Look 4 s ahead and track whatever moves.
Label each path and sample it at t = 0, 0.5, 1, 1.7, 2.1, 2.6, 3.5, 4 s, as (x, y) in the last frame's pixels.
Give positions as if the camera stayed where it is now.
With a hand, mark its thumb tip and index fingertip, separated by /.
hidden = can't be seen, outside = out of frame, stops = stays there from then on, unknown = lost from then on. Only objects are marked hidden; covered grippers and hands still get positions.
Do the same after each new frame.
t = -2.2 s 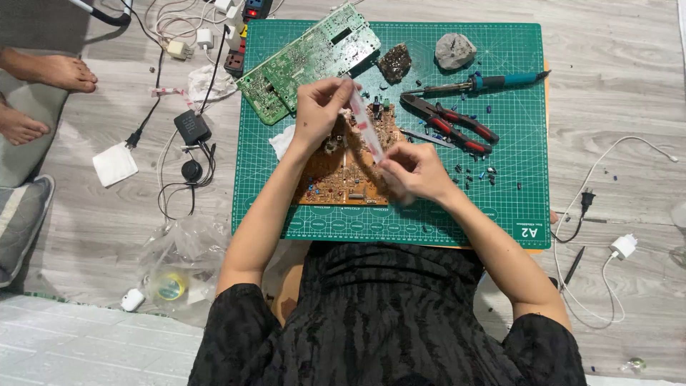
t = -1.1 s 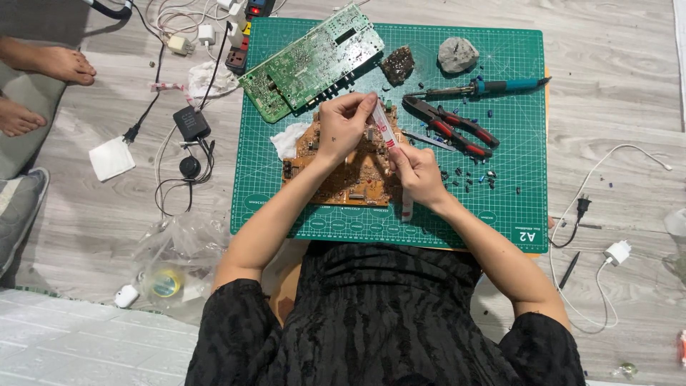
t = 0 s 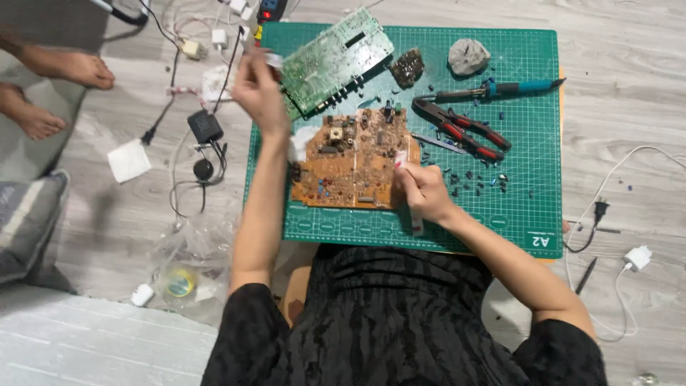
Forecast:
white plastic wrapper strip with red print: (408, 188) (422, 187) (423, 165) (366, 95) (339, 108) (237, 77) (239, 93) (259, 75)
small thin pick tool: hidden hidden hidden (404, 143) (402, 148) (402, 150) (399, 156) (396, 160)
left hand: (261, 53)/(273, 54) (357, 82)/(355, 72) (405, 131)/(413, 126) (330, 70)/(330, 59) (328, 77)/(334, 60) (196, 89)/(190, 81) (226, 89)/(230, 96) (251, 75)/(255, 79)
right hand: (399, 173)/(402, 191) (411, 165)/(398, 152) (420, 147)/(408, 147) (410, 158)/(408, 140) (410, 158)/(405, 146) (411, 159)/(406, 147) (407, 156)/(399, 150) (405, 165)/(398, 157)

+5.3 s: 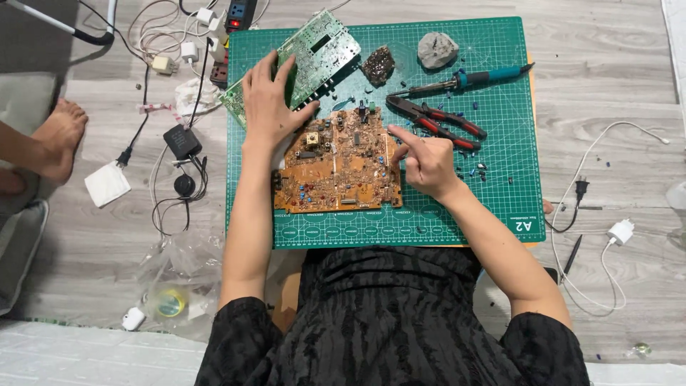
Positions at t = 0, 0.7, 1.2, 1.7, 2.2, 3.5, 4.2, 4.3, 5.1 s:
smaller green circuit board with slot: (307, 62) (327, 63) (375, 109) (373, 107) (315, 54) (316, 68) (306, 72) stops
small thin pick tool: hidden hidden hidden (398, 132) (397, 133) (383, 140) (392, 138) (390, 137) (384, 136)
left hand: (316, 102)/(294, 54) (339, 102)/(306, 52) (344, 101)/(362, 88) (343, 101)/(358, 85) (327, 91)/(281, 40) (336, 96)/(323, 65) (388, 145)/(393, 143) (387, 144)/(390, 143) (381, 133)/(382, 134)
right hand: (411, 151)/(390, 124) (400, 144)/(390, 126) (402, 133)/(398, 123) (404, 127)/(405, 128) (406, 131)/(403, 128) (394, 148)/(386, 135) (395, 144)/(398, 133) (394, 144)/(394, 131) (392, 145)/(383, 130)

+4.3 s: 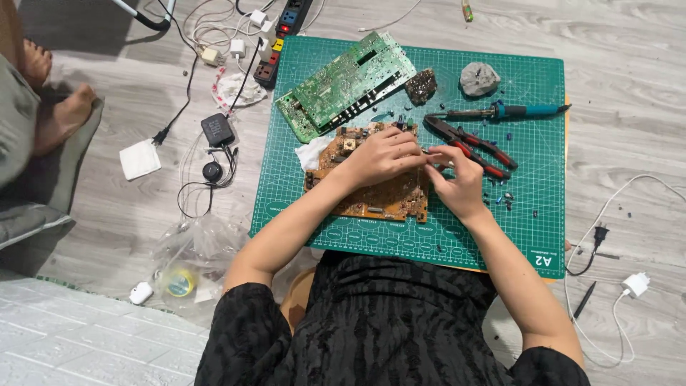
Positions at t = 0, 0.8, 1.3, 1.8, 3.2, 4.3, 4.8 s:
left hand: (422, 159)/(425, 158) (420, 147)/(420, 148) (421, 151)/(414, 151) (417, 142)/(417, 141) (417, 142)/(419, 147) (419, 147)/(409, 143) (422, 148)/(414, 146)

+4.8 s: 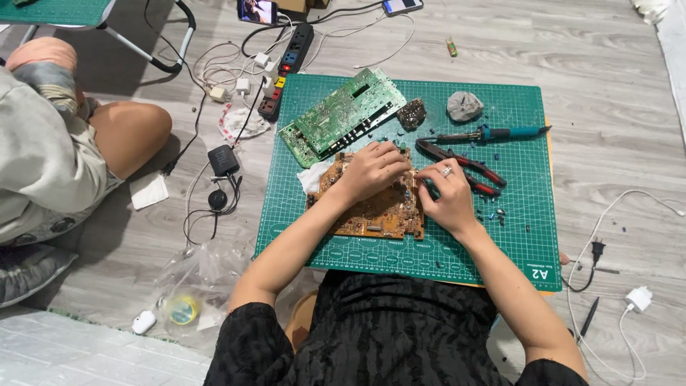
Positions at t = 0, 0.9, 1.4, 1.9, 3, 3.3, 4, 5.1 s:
left hand: (413, 168)/(406, 166) (400, 154)/(400, 161) (402, 155)/(401, 159) (401, 155)/(404, 157) (399, 151)/(403, 158) (397, 150)/(405, 153) (409, 157)/(405, 159) (411, 174)/(418, 162)

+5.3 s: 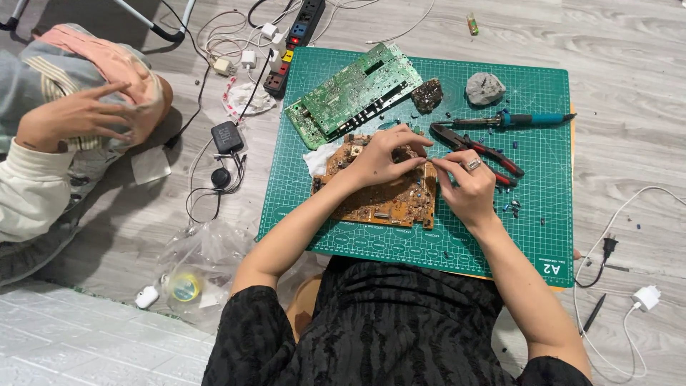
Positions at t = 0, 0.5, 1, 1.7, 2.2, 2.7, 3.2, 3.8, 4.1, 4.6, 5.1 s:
left hand: (423, 161)/(432, 145) (423, 163)/(432, 141) (421, 162)/(429, 135) (423, 163)/(430, 138) (421, 163)/(429, 138) (422, 162)/(427, 137) (421, 163)/(429, 135) stops

